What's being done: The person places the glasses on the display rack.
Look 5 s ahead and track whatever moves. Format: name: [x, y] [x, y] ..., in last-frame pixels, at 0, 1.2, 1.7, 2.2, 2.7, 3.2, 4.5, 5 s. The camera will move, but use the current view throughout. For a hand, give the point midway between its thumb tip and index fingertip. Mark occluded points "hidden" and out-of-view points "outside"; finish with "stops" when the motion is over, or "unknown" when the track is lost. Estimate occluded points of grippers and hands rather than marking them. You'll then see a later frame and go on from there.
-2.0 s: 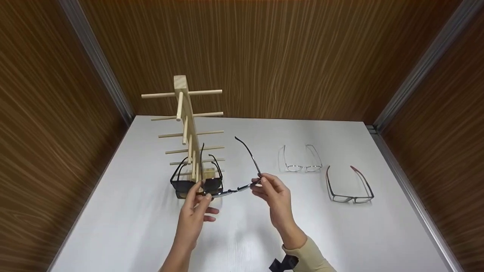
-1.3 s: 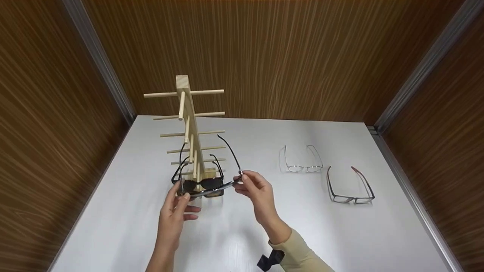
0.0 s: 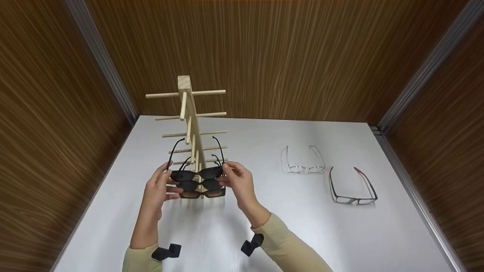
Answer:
left hand: [174, 165] [172, 169] [167, 175] [169, 187] [179, 196] [193, 201] [238, 205] [256, 203]
right hand: [228, 163] [230, 166] [235, 171] [241, 178] [249, 184] [259, 187] [286, 197] [299, 199]

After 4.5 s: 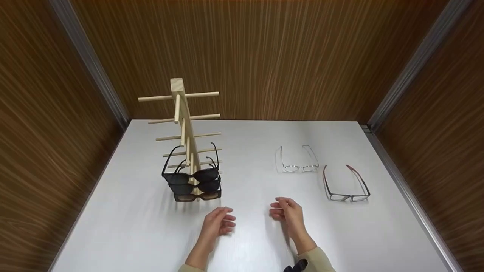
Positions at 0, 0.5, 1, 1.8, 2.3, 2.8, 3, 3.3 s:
left hand: [234, 207] [252, 204] [264, 201] [277, 184] [282, 175] [284, 166] [283, 162] [282, 160]
right hand: [282, 197] [294, 199] [305, 196] [315, 180] [320, 171] [323, 166] [325, 164] [323, 162]

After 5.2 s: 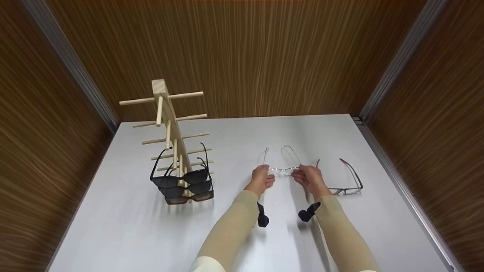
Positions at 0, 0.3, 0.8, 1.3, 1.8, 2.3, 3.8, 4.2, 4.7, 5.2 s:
thin silver wire-frame glasses: [283, 170] [280, 171] [275, 173] [275, 177] [273, 182] [271, 189] [260, 189] [251, 186] [234, 182] [212, 183]
left hand: [272, 164] [269, 165] [264, 166] [261, 169] [258, 174] [256, 182] [241, 182] [230, 179] [210, 177] [188, 177]
right hand: [302, 165] [299, 167] [297, 168] [297, 171] [295, 176] [293, 181] [287, 177] [278, 172] [262, 167] [241, 165]

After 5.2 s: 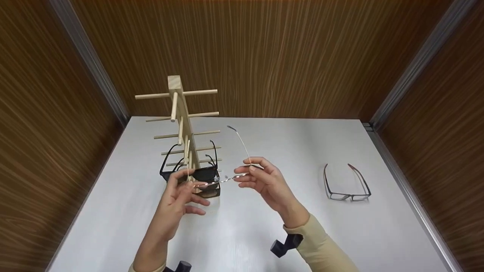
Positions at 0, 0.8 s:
thin silver wire-frame glasses: [222, 181] [195, 167]
left hand: [198, 174] [171, 159]
right hand: [251, 164] [224, 153]

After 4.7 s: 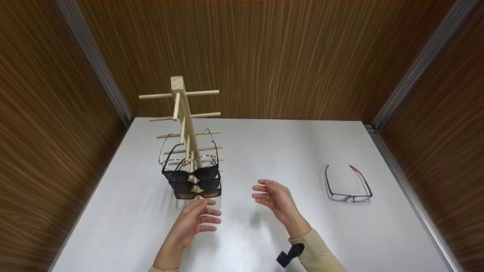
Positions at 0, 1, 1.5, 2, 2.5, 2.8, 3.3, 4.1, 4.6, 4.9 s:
left hand: [216, 200] [240, 204] [253, 203] [268, 204] [282, 205] [294, 207] [305, 204] [315, 193] [319, 181] [322, 181]
right hand: [266, 180] [282, 191] [295, 195] [304, 199] [315, 204] [324, 207] [343, 207] [372, 202] [381, 192] [377, 189]

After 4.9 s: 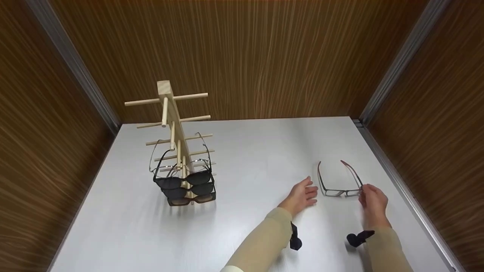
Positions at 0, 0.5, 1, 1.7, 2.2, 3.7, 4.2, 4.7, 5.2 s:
gray glasses with red temples: [343, 192] [342, 192] [342, 195] [332, 197] [322, 197] [294, 194] [284, 193] [275, 192] [264, 190]
left hand: [316, 178] [318, 177] [322, 182] [315, 187] [307, 186] [275, 178] [264, 177] [255, 174] [243, 173]
right hand: [368, 182] [362, 183] [359, 186] [352, 185] [343, 185] [316, 180] [308, 178] [302, 174] [293, 170]

